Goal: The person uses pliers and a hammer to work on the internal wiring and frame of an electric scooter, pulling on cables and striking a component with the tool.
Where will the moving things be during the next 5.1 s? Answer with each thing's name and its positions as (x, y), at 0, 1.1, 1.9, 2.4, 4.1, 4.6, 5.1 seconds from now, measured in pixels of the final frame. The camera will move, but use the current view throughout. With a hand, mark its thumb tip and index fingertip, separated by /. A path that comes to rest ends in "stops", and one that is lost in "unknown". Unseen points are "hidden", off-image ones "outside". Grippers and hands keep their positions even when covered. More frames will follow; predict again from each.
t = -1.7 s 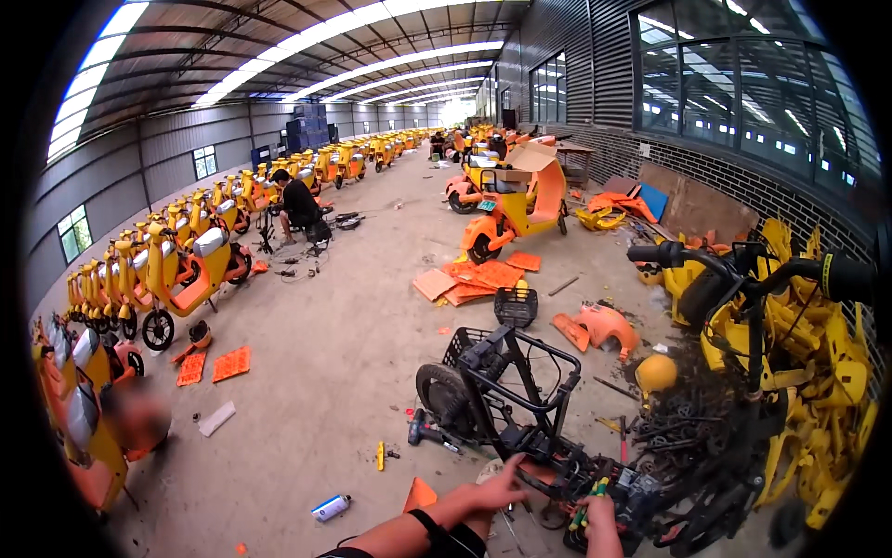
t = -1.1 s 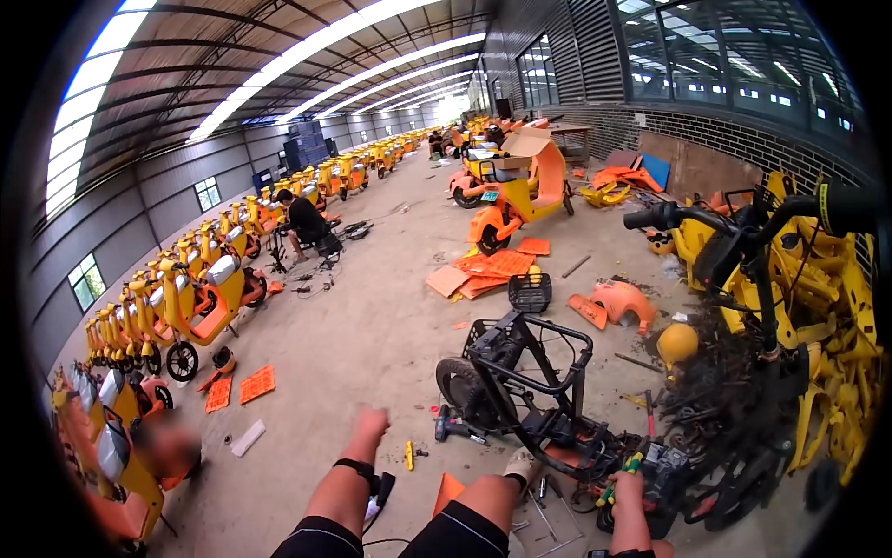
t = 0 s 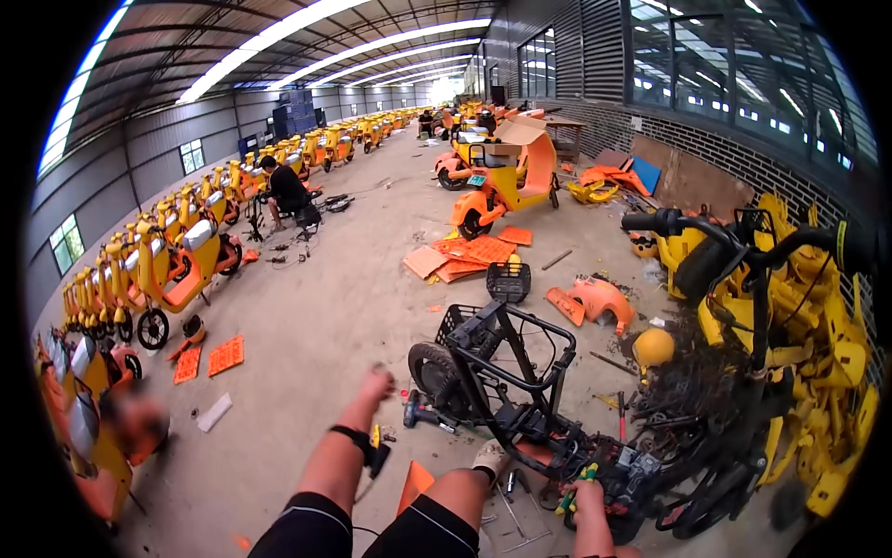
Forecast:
green and yellow handled pliers: (585, 477) (581, 487) (562, 484) (558, 486) (555, 483) (557, 482) (544, 482)
left hand: (389, 376)/(380, 363) (530, 505)/(536, 494) (527, 504)/(531, 491) (533, 505)/(538, 488) (528, 525)/(552, 513) (528, 526)/(548, 515) (530, 521)/(546, 498)
right hand: (573, 486)/(572, 483) (566, 499)/(572, 493) (558, 493)/(554, 489) (558, 494)/(555, 490) (550, 494)/(547, 488) (550, 491)/(550, 484) (546, 499)/(546, 482)

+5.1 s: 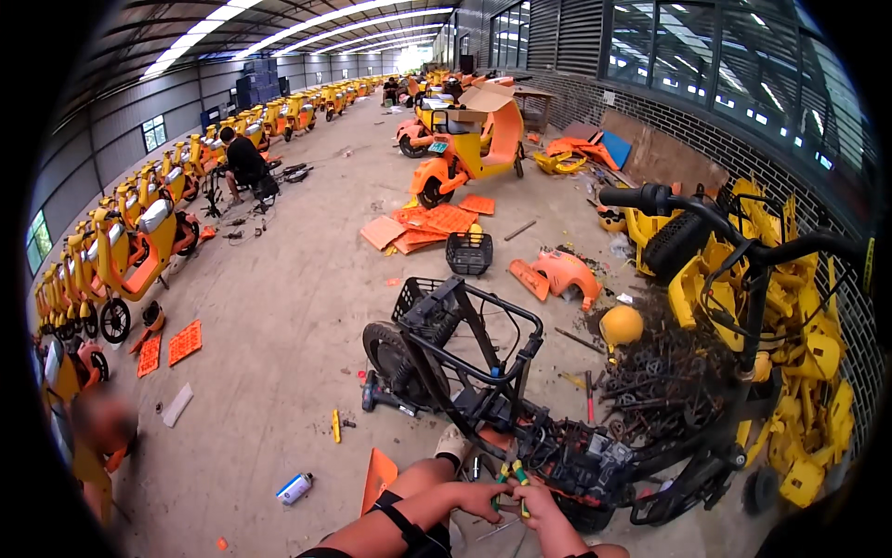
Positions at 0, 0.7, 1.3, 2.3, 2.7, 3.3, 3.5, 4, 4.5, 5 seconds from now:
green and yellow handled pliers: (511, 476) (498, 478) stops
left hand: (498, 520)/(514, 493) (497, 509)/(498, 488) (493, 499)/(502, 485) (497, 501)/(505, 487) (498, 502)/(506, 489) (504, 502)/(506, 491) (503, 505)/(504, 495) (506, 507)/(508, 496) (506, 508)/(505, 500) (504, 500)/(502, 494)
right hand: (514, 495)/(513, 475) (500, 507)/(498, 476) (506, 509)/(510, 476) (501, 508)/(508, 478) (504, 509)/(512, 479) (502, 507)/(505, 482) stops

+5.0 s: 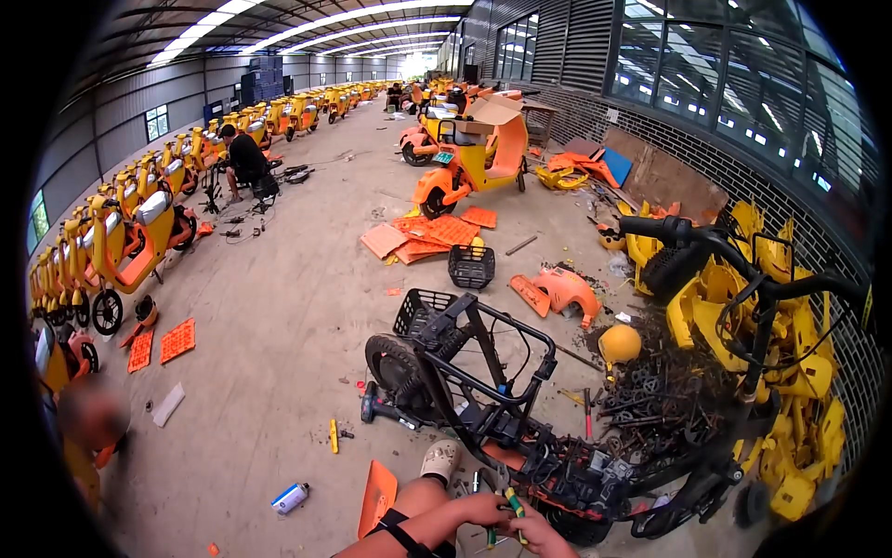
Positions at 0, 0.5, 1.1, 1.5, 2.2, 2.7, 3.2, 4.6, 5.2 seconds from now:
green and yellow handled pliers: (506, 498) (502, 495) (548, 486) (553, 495) (559, 466) (561, 469) (562, 467) (593, 461) (581, 480)
left hand: (511, 516)/(508, 509) (506, 511)/(503, 506) (551, 504)/(545, 497) (554, 509)/(555, 503) (558, 480)/(561, 476) (561, 489)/(543, 471) (559, 490)/(539, 476) (578, 484)/(574, 466) (567, 500)/(562, 479)
right hand: (510, 525)/(507, 499) (502, 524)/(502, 495) (543, 518)/(548, 483) (544, 523)/(555, 491) (555, 496)/(562, 463) (564, 492)/(561, 471) (563, 482)/(562, 471) (584, 471)/(578, 463) (571, 493)/(571, 485)

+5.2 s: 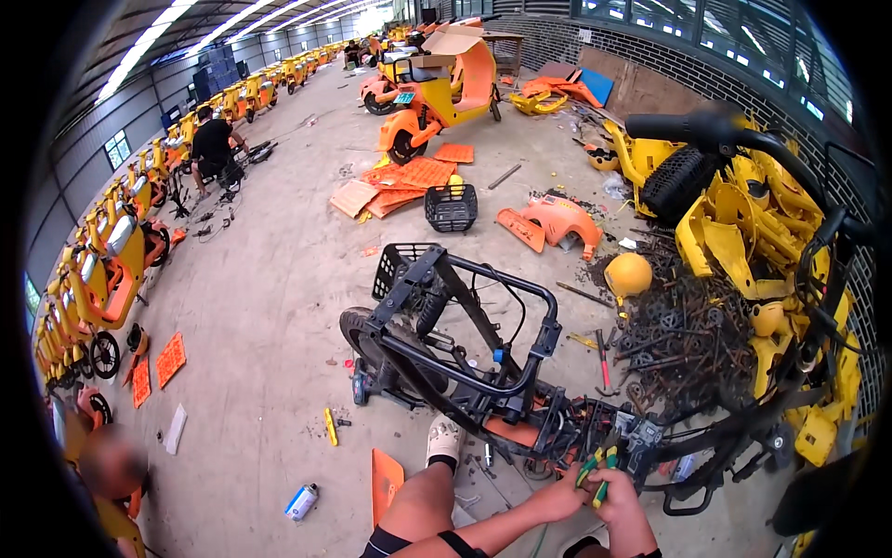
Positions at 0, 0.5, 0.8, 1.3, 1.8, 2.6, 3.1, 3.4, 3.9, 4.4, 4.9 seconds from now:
green and yellow handled pliers: (604, 459) (604, 463) (606, 461) (618, 445) (612, 442) (603, 458) (602, 456) (602, 442) (593, 416) (577, 414) (572, 410)
left hand: (588, 490)/(581, 461) (576, 496)/(576, 465) (575, 489)/(579, 458) (591, 478)/(586, 448) (581, 471)/(580, 449) (573, 487)/(574, 462) (575, 486)/(572, 466) (576, 460)/(565, 449) (574, 435)/(586, 438) (573, 429)/(578, 425) (567, 433)/(584, 426)
right hand: (593, 477)/(593, 466) (596, 484)/(599, 474) (597, 482)/(593, 465) (612, 466)/(610, 451) (603, 462)/(603, 450) (592, 474)/(593, 466) (591, 473)/(594, 466) (593, 461)/(590, 451) (580, 433)/(594, 424) (573, 428)/(594, 408) (572, 429)/(591, 403)

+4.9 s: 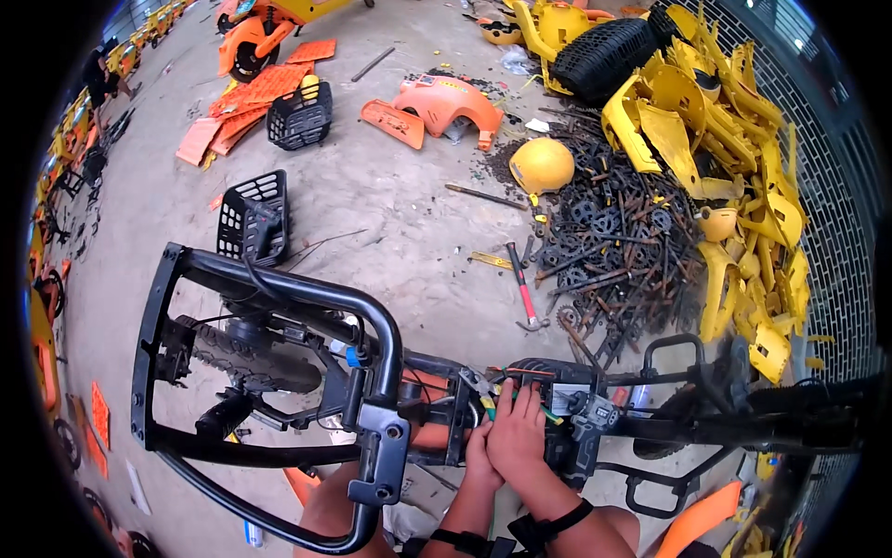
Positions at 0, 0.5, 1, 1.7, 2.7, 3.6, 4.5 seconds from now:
left hand: (487, 431)/(509, 411) (479, 427)/(510, 406) (472, 433)/(506, 413) (490, 422)/(502, 421) (480, 426)/(489, 422) (497, 408)/(509, 390) (484, 367)/(501, 355)
right hand: (493, 421)/(514, 383) (488, 425)/(509, 385) (488, 425)/(507, 389) (500, 431)/(496, 404) (501, 428)/(498, 419) (525, 402)/(518, 403) (500, 375)/(505, 367)

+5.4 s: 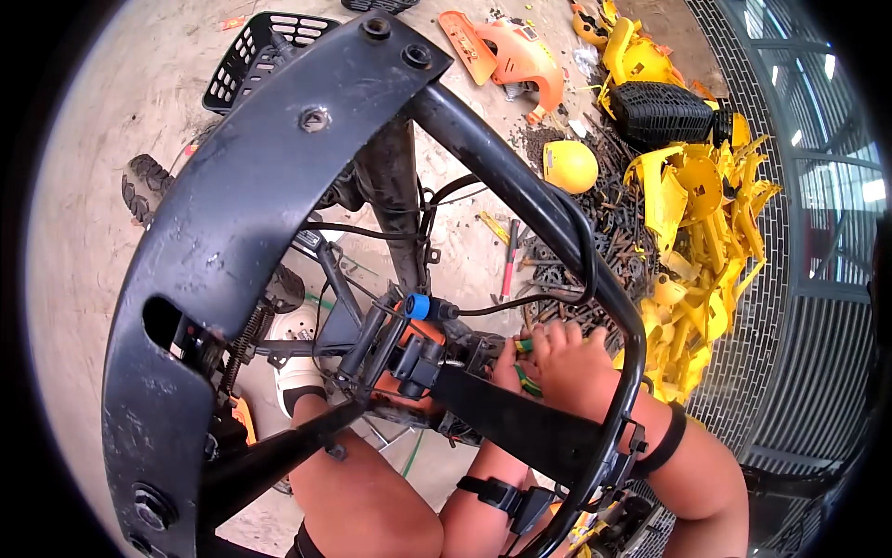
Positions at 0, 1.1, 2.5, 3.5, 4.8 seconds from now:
green and yellow handled pliers: (521, 357) (528, 361) (495, 385) (478, 374) (481, 378)
left hand: (511, 338)/(526, 336) (513, 340)/(528, 349) (502, 404)/(506, 372) (491, 400)/(494, 375) (489, 374)/(494, 382)
right hand: (536, 379)/(543, 333) (546, 385)/(555, 351) (513, 406)/(514, 398) (495, 400)/(504, 398) (472, 440)/(508, 402)

